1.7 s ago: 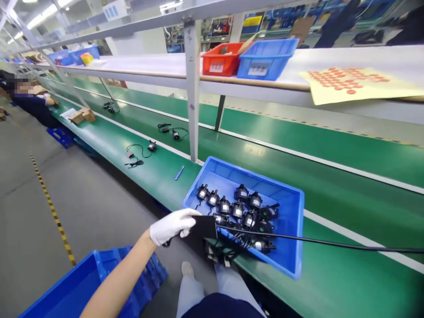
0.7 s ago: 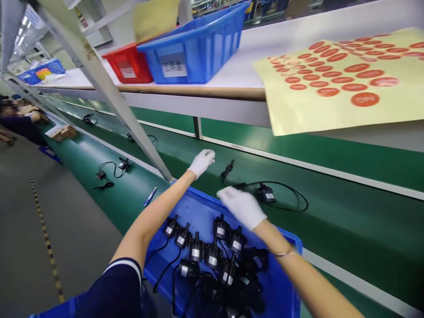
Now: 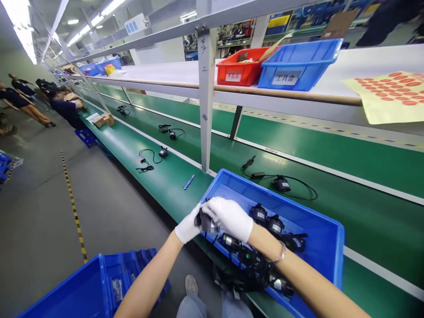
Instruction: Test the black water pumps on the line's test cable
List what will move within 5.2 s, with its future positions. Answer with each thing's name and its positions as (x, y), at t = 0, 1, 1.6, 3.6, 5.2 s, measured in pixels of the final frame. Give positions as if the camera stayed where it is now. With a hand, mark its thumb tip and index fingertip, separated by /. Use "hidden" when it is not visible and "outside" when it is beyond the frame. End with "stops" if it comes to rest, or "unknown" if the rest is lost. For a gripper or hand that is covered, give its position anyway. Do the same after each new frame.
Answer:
black water pump with cable: (207, 220) outside outside outside (341, 241)
left hand: (202, 203)/(208, 210) (109, 294)/(154, 285) outside/(144, 280) (389, 192)/(409, 198) (207, 281)/(223, 282)
right hand: (207, 209)/(210, 214) outside outside unknown

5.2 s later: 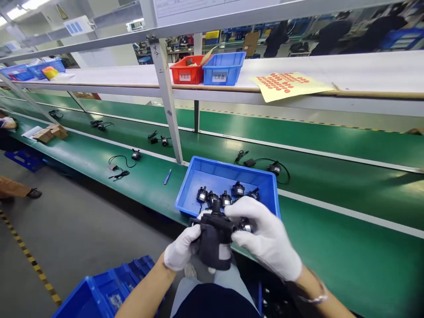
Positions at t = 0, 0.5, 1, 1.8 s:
black water pump with cable: (215, 238) (156, 248) (163, 277) (203, 291)
left hand: (197, 227)/(209, 226) (152, 238)/(166, 237) (150, 252)/(183, 253) (153, 303)/(175, 245)
right hand: (222, 225)/(215, 214) (206, 306)/(201, 309) (210, 308)/(205, 306) (223, 246)/(224, 275)

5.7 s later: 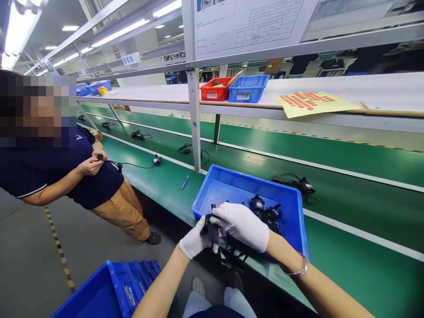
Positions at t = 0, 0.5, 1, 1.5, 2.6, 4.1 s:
black water pump with cable: (213, 228) (195, 232) (194, 257) (211, 274) (212, 274) (199, 263)
left hand: (208, 215)/(221, 222) (186, 226)/(198, 227) (175, 240)/(207, 245) (219, 317)/(185, 244) outside/(185, 240) (185, 256)/(195, 242)
right hand: (210, 218)/(215, 220) (222, 286)/(218, 307) (229, 295)/(227, 312) (244, 270)/(230, 290) (244, 268)/(231, 287) (208, 237)/(220, 270)

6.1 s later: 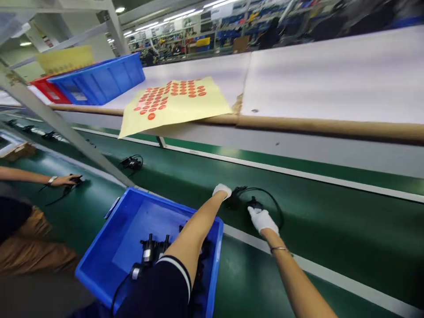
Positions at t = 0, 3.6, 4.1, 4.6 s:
right hand: (250, 207)/(259, 213) outside unknown

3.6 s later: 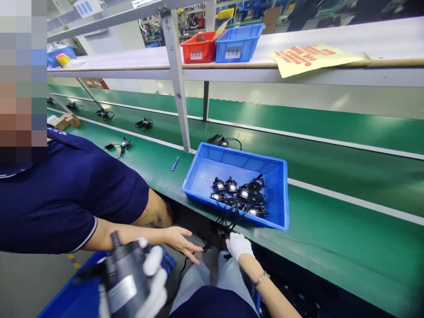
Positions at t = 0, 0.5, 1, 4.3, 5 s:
black water pump with cable: (125, 278) (192, 229) (214, 249) (300, 148) (277, 148)
right hand: (216, 234)/(218, 235) (216, 293)/(212, 303) (266, 289)/(250, 289) (294, 151)/(299, 156) (259, 172)/(262, 170)

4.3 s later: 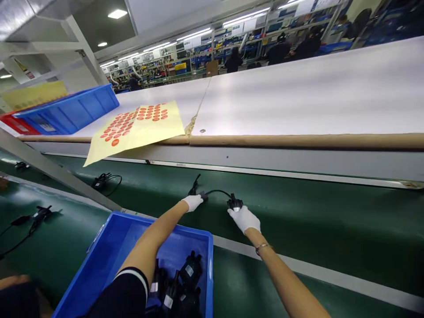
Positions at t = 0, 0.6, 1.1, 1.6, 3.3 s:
black water pump with cable: (235, 204) (203, 213) stops
black water pump with cable: hidden (181, 284) outside hidden hidden
left hand: (211, 199)/(208, 195) (106, 297)/(123, 294) outside unknown
right hand: (230, 208)/(239, 213) (178, 263)/(184, 256) outside unknown

